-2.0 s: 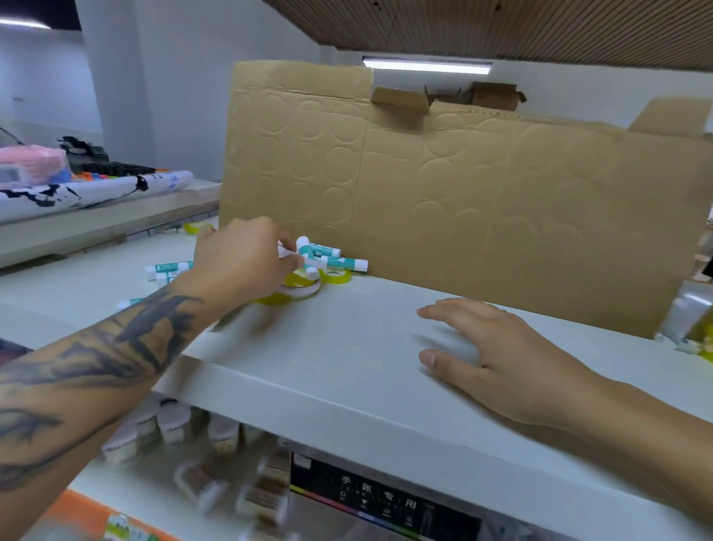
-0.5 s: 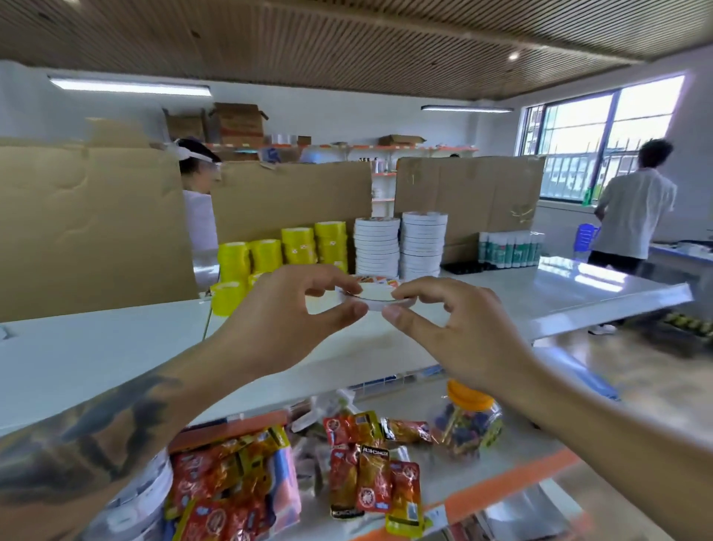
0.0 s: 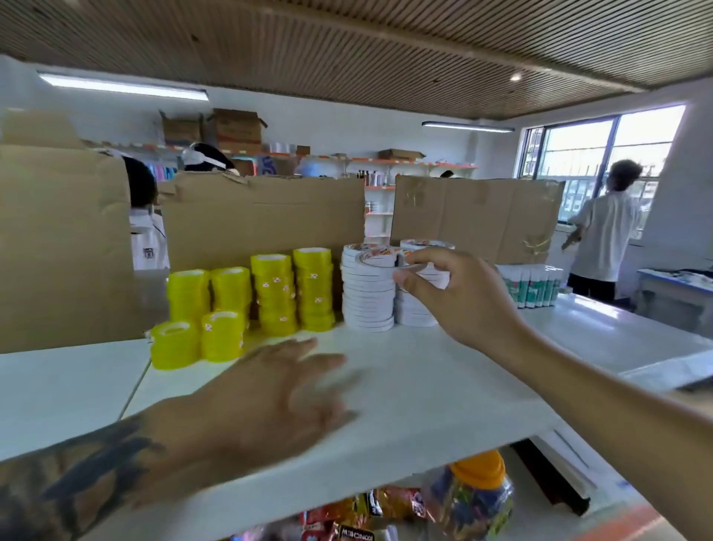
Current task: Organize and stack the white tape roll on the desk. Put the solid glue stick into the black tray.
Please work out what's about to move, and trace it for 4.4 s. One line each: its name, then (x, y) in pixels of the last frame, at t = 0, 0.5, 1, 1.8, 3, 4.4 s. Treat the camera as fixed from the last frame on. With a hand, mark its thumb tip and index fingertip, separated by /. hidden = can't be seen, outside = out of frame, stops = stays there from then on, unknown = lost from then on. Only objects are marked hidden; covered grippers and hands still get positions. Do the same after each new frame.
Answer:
white tape roll: (387, 260) (367, 239) (364, 243) (372, 244) stops
green and white glue stick: hidden hidden hidden outside outside (593, 395)
left hand: (350, 400)/(348, 352) (347, 409)/(358, 362) (345, 410)/(356, 364) (154, 422)/(161, 392) outside (514, 418)/(491, 366)
right hand: (398, 270)/(404, 258) (371, 239)/(379, 239) (376, 249)/(378, 242) (227, 395)/(242, 350) outside (553, 362)/(543, 339)

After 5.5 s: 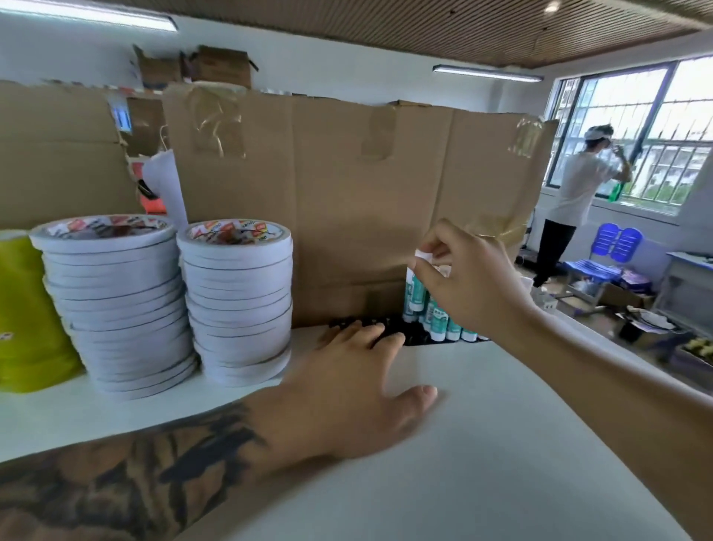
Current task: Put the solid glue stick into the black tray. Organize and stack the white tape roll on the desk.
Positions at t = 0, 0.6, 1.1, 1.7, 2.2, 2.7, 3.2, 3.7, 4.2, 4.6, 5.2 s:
green and white glue stick: (420, 283) (439, 306) (440, 306) (461, 300) hidden hidden hidden hidden hidden hidden hidden
left hand: (431, 384)/(402, 322) (441, 385)/(414, 316) (439, 391)/(416, 313) (259, 481)/(244, 382) unknown
right hand: (412, 260)/(424, 255) (421, 278)/(427, 279) (422, 281)/(425, 276) (334, 368)/(324, 326) unknown

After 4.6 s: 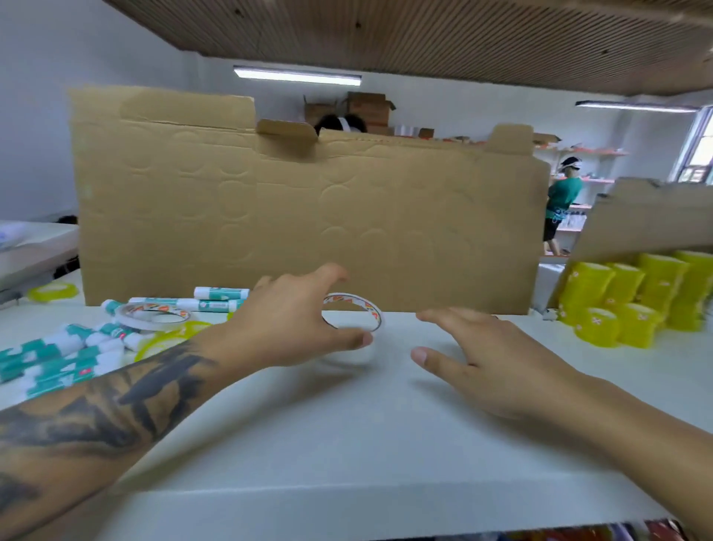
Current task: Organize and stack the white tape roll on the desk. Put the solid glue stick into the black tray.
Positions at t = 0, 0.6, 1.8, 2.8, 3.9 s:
white tape roll: (348, 313) (629, 311) outside outside outside
green and white glue stick: (218, 306) hidden hidden hidden (268, 304)
left hand: (373, 333)/(350, 278) (696, 328)/(630, 285) outside outside (320, 322)/(301, 303)
right hand: (416, 348)/(415, 309) (706, 309)/(656, 287) outside outside (420, 380)/(388, 334)

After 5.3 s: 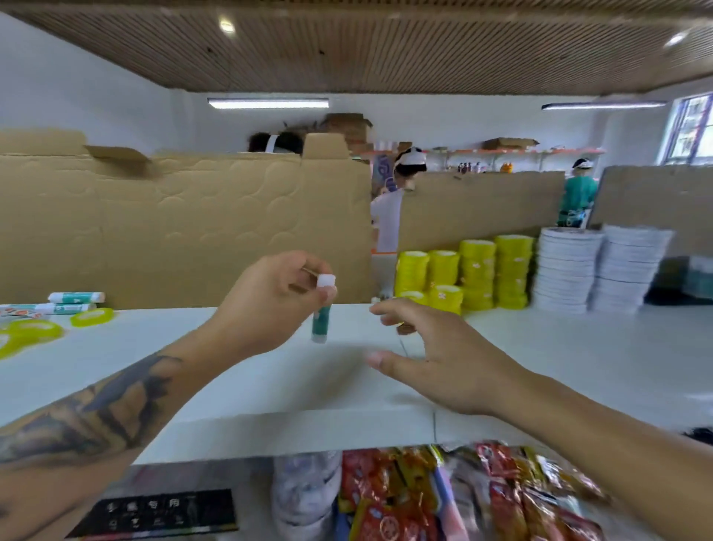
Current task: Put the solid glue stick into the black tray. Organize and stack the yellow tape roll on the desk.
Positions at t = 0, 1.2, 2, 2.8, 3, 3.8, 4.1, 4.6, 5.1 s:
green and white glue stick: (322, 308) outside outside outside outside outside hidden hidden hidden
left hand: (336, 291)/(330, 283) outside outside/(708, 294) outside/(708, 296) outside (702, 334)/(620, 306) (549, 348)/(454, 328) (257, 397)/(214, 375) (77, 370)/(47, 357)
right hand: (368, 354)/(367, 305) outside outside outside outside outside/(660, 282) (574, 353)/(517, 317) (338, 397)/(293, 354) (156, 363)/(147, 328)

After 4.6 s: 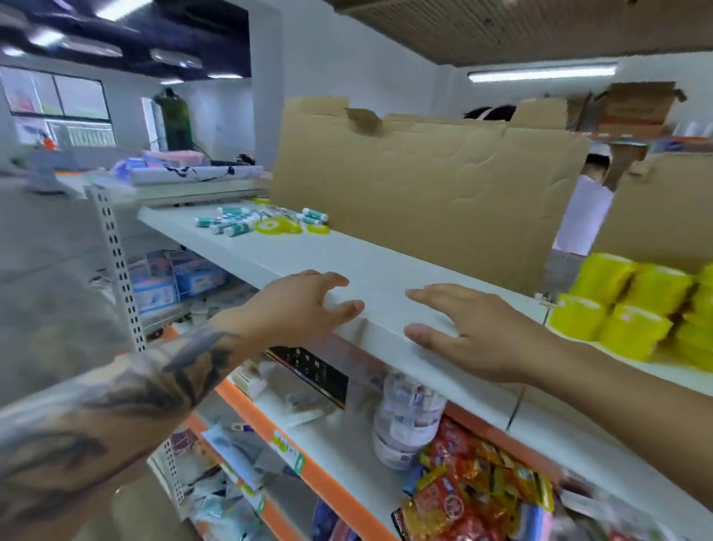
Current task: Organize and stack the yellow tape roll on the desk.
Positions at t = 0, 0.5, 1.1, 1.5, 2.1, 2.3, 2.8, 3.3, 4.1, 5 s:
yellow tape roll: (269, 226) (269, 226) (291, 226) (297, 219) (367, 244) (415, 259) (573, 282) (585, 288) hidden hidden
left hand: (364, 302)/(349, 280) (289, 247)/(282, 237) (294, 229)/(290, 221) (299, 223)/(300, 214) (364, 256)/(382, 229) (405, 270)/(423, 241) (543, 297)/(555, 266) (517, 336)/(525, 311) (445, 285)/(452, 267) (324, 237)/(315, 239)
right hand: (412, 325)/(405, 289) (321, 256)/(330, 238) (315, 243)/(329, 231) (321, 230)/(344, 223) (367, 238)/(383, 238) (412, 259)/(429, 260) (574, 292)/(588, 288) (581, 288)/(598, 290) (504, 278)/(515, 274) (351, 262)/(364, 253)

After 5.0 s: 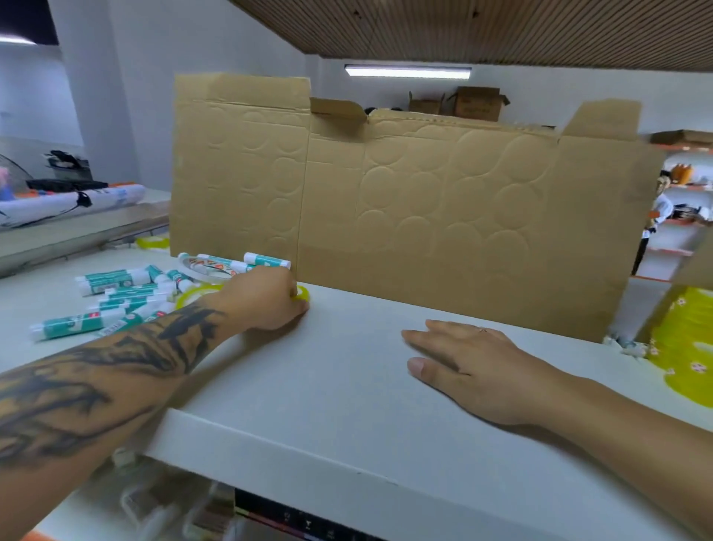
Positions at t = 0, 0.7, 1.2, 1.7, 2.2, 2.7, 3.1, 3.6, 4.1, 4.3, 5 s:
yellow tape roll: (296, 294) (529, 357) outside outside outside stops
yellow tape roll: (200, 296) (200, 296) (200, 296) (200, 296) (200, 296) (200, 296) (208, 296) (216, 297) (409, 334) (564, 363) outside
left hand: (306, 300)/(287, 303) (545, 381)/(552, 313) outside outside/(651, 367) outside/(663, 379) (553, 359)/(493, 320) (292, 320)/(267, 291) (231, 308)/(214, 276) (415, 363)/(423, 295) (567, 398)/(572, 314) outside
right hand: (416, 362)/(404, 329) (581, 381)/(553, 341) outside outside outside (637, 349)/(596, 305) (398, 346)/(380, 310) (324, 341)/(315, 314) (467, 355)/(444, 316) (621, 383)/(585, 347) outside

